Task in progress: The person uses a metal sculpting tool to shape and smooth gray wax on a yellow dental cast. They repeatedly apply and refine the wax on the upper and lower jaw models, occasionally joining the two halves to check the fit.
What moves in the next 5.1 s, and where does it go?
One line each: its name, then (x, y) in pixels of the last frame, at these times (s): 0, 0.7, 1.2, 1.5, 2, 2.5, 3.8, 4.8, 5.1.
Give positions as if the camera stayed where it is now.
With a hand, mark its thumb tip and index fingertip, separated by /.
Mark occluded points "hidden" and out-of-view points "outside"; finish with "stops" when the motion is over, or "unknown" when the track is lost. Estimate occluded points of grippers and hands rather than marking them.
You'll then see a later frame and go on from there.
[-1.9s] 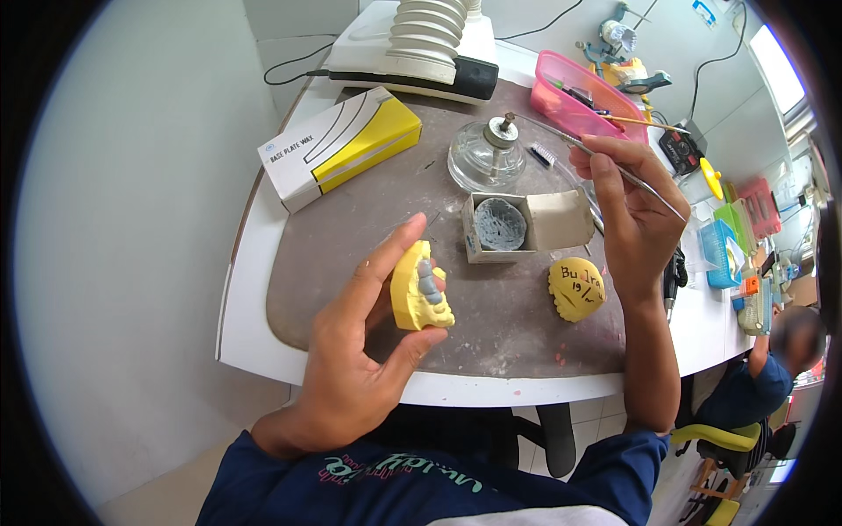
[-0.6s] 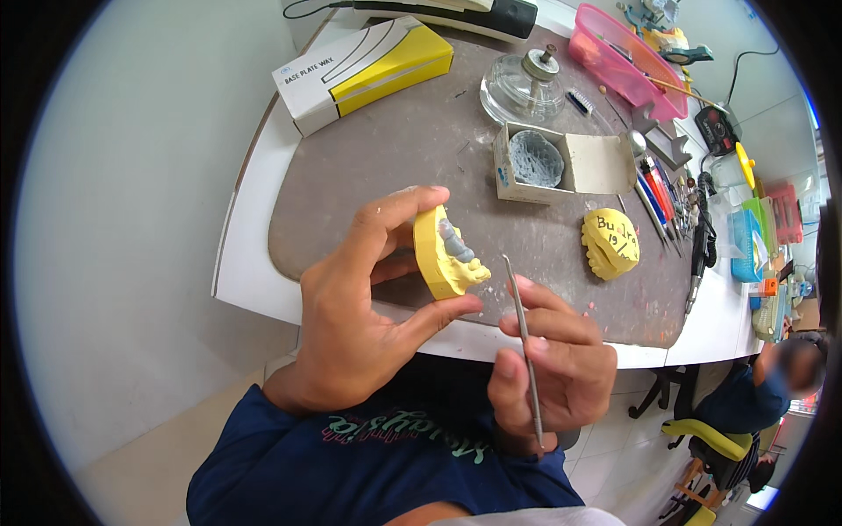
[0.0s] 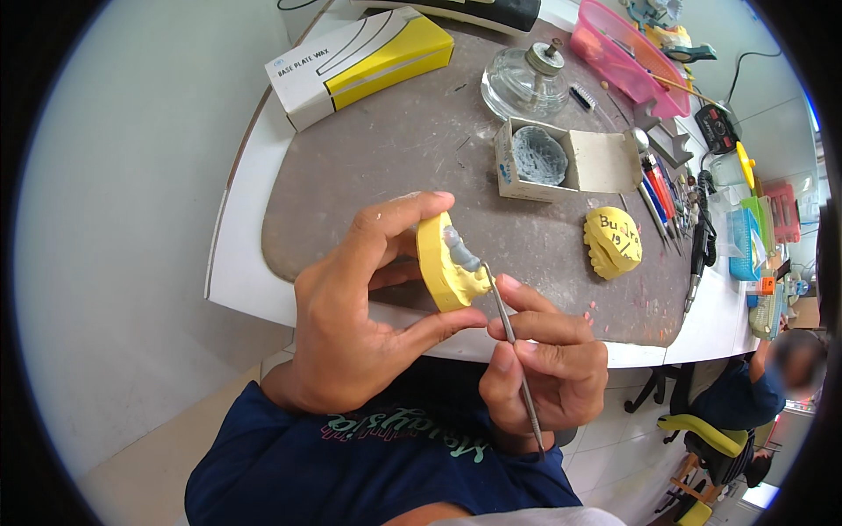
yellow dental cast with gray wax: (450, 263) (450, 264) (449, 263) (448, 264) (455, 263) (449, 247) (448, 245) (450, 254) (452, 254)
metal sculpting tool: (516, 355) (509, 357) (503, 358) (513, 351) (689, 296) (661, 110) (559, 326) (510, 350) (503, 349)
left hand: (480, 317)/(440, 200) (481, 316)/(445, 200) (481, 318)/(443, 199) (478, 320)/(436, 199) (482, 321)/(453, 195) (467, 300)/(433, 173) (474, 305)/(424, 170) (474, 319)/(425, 178) (472, 317)/(429, 179)
right hand: (491, 347)/(522, 344) (472, 344)/(511, 345) (469, 339)/(508, 345) (477, 340)/(520, 338) (674, 263)/(691, 244) (623, 73)/(622, 77) (524, 322)/(570, 306) (471, 339)/(517, 337) (480, 351)/(504, 338)

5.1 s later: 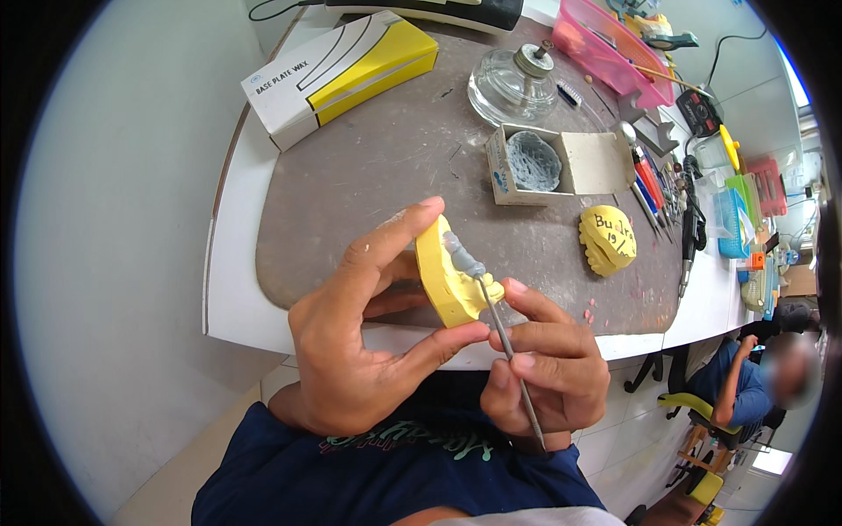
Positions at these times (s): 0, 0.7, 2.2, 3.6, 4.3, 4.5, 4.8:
metal sculpting tool: (512, 362) (513, 362) (531, 356) (551, 346) (649, 104) (644, 102) (641, 99)
left hand: (477, 330)/(424, 197) (478, 331)/(421, 198) (481, 328)/(428, 206) (472, 325)/(437, 218) (471, 309)/(459, 205) (470, 307)/(453, 201) (469, 302)/(429, 198)
right hand: (489, 365)/(513, 352) (474, 358)/(521, 353) (489, 354)/(540, 348) (517, 350)/(558, 337) (618, 74)/(615, 79) (616, 75)/(612, 79) (611, 71)/(607, 76)

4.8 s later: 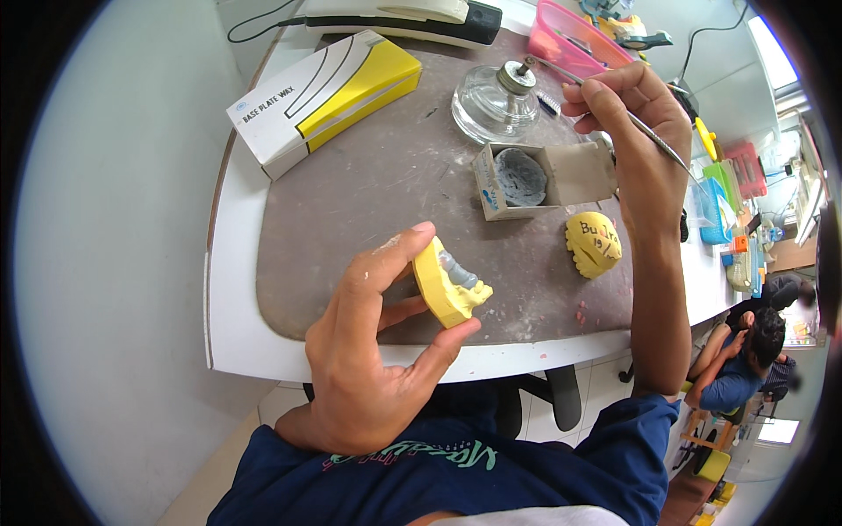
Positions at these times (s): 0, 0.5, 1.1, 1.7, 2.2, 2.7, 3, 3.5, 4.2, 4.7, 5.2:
yellow dental cast with gray wax: (449, 283) (453, 291) (458, 294) (456, 296) (457, 297) (459, 299) (459, 298) (459, 298) (460, 297) (454, 296) (451, 297)
metal sculpting tool: (621, 110) (583, 332) (527, 363) (522, 364) (529, 361) (533, 357) (528, 363) (520, 366) (525, 364) (528, 368) (520, 366)
left hand: (465, 319)/(423, 226) (473, 331)/(428, 234) (480, 340)/(434, 238) (476, 342)/(432, 241) (475, 341)/(435, 244) stops
right hand: (591, 85)/(587, 89) (555, 333)/(592, 309) (506, 368)/(537, 351) (506, 368)/(534, 348) (506, 360)/(539, 346) (501, 353)/(541, 340) (499, 358)/(536, 350) (490, 365)/(530, 354) (510, 368)/(532, 348) (498, 366)/(535, 357) (489, 368)/(529, 356)

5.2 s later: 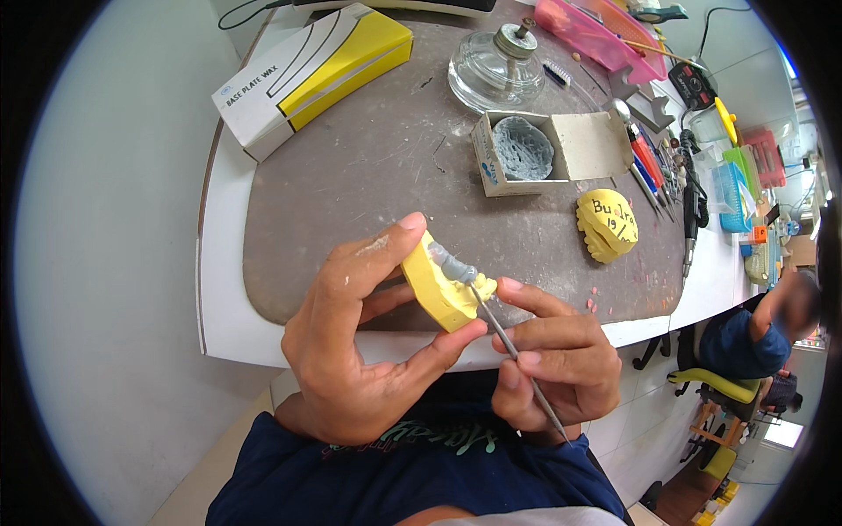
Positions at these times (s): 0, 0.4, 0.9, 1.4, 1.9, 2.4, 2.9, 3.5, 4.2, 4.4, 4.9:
yellow dental cast with gray wax: (443, 283) (444, 281) (444, 282) (443, 284) (417, 271) (433, 280) (435, 281) (432, 281) (434, 279) (434, 282) (436, 276)
metal sculpting tool: (518, 362) (518, 360) (519, 358) (523, 355) (541, 356) (523, 363) (518, 363) (515, 370) (519, 361) (549, 354) (680, 119)
left hand: (464, 330)/(408, 225) (465, 329)/(411, 224) (465, 329)/(410, 224) (465, 328)/(406, 225) (456, 313)/(360, 206) (472, 328)/(396, 220) (469, 328)/(398, 219) (460, 325)/(386, 217) (459, 320)/(386, 222) (461, 322)/(387, 220) (455, 316)/(403, 213)
right hand: (484, 362)/(528, 351) (479, 362)/(526, 350) (480, 360)/(526, 349) (494, 347)/(537, 340) (501, 351)/(551, 343) (481, 352)/(529, 352) (476, 357)/(522, 355) (475, 364)/(521, 359) (474, 360)/(520, 352) (512, 347)/(559, 337) (646, 84)/(639, 85)

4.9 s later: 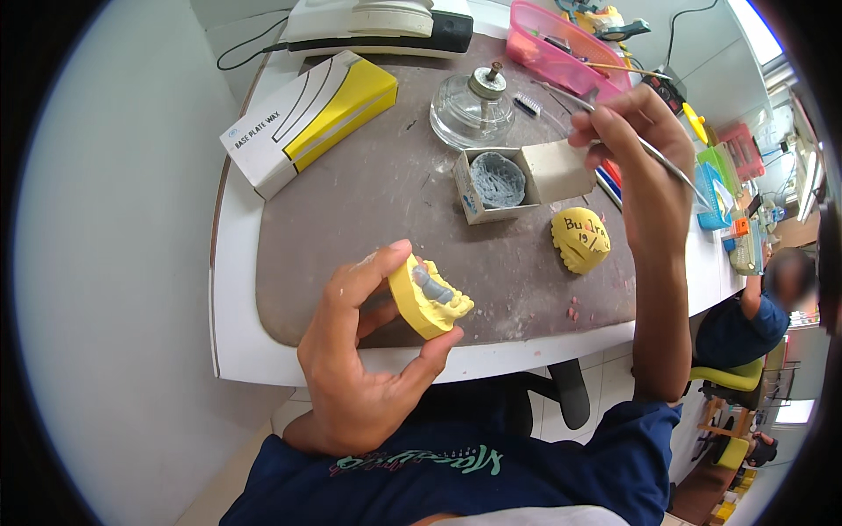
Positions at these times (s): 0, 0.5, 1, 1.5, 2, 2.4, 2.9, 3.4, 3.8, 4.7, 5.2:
yellow dental cast with gray wax: (428, 296) (392, 272) (373, 268) (376, 267) (393, 273) (404, 278) (408, 278) (413, 282) (426, 291) stops
metal sculpting tool: (634, 137) (595, 102) (599, 99) (602, 100) (601, 100) (596, 101) (596, 105) (526, 346) (505, 362) (497, 368) (503, 357)
left hand: (447, 331)/(396, 244) (429, 309)/(341, 226) (412, 306)/(326, 218) (412, 304)/(337, 218) (435, 310)/(352, 221) (448, 321)/(364, 225) (455, 318)/(362, 219) (461, 321)/(368, 227) (474, 342)/(384, 236) (460, 332)/(392, 239) (463, 328)/(402, 245)
right hand: (601, 111)/(596, 112) (566, 83)/(560, 86) (570, 81)/(566, 83) (572, 80)/(566, 80) (574, 78)/(566, 82) (568, 80)/(559, 83) (586, 92)/(578, 97) (490, 358)/(539, 339) (473, 369)/(513, 353) (461, 373)/(499, 360) (473, 365)/(510, 348)

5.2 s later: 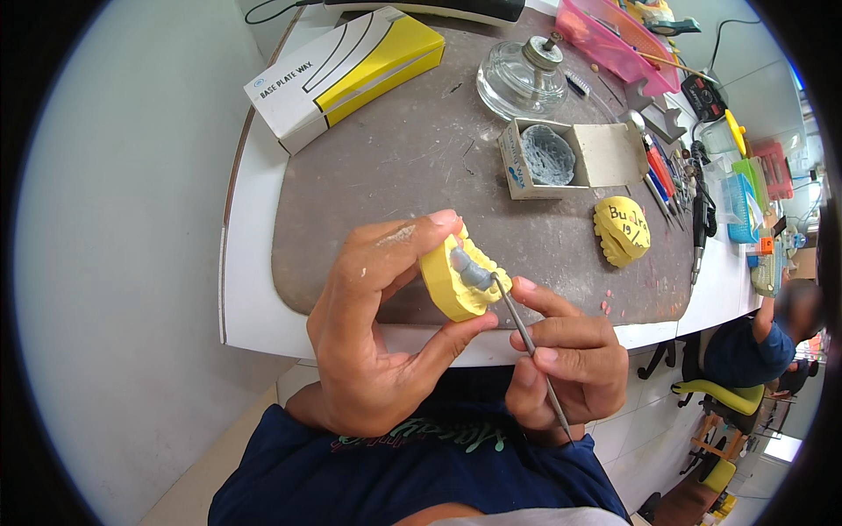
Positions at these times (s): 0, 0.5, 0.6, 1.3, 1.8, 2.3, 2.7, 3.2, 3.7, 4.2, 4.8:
left hand: (493, 317)/(437, 218) (500, 332)/(418, 207) (500, 333)/(417, 207) (498, 333)/(416, 209) (496, 330)/(417, 210) (494, 331)/(420, 210) (495, 331)/(419, 211) (496, 335)/(415, 209) (497, 334)/(416, 209) (498, 335)/(416, 210) (493, 327)/(422, 212)
right hand: (499, 359)/(544, 347) (504, 359)/(550, 348) (502, 360)/(548, 349) (497, 361)/(542, 348) (486, 369)/(534, 358) (489, 365)/(535, 354) (493, 361)/(539, 351) (491, 369)/(537, 355) (496, 364)/(540, 349) stops

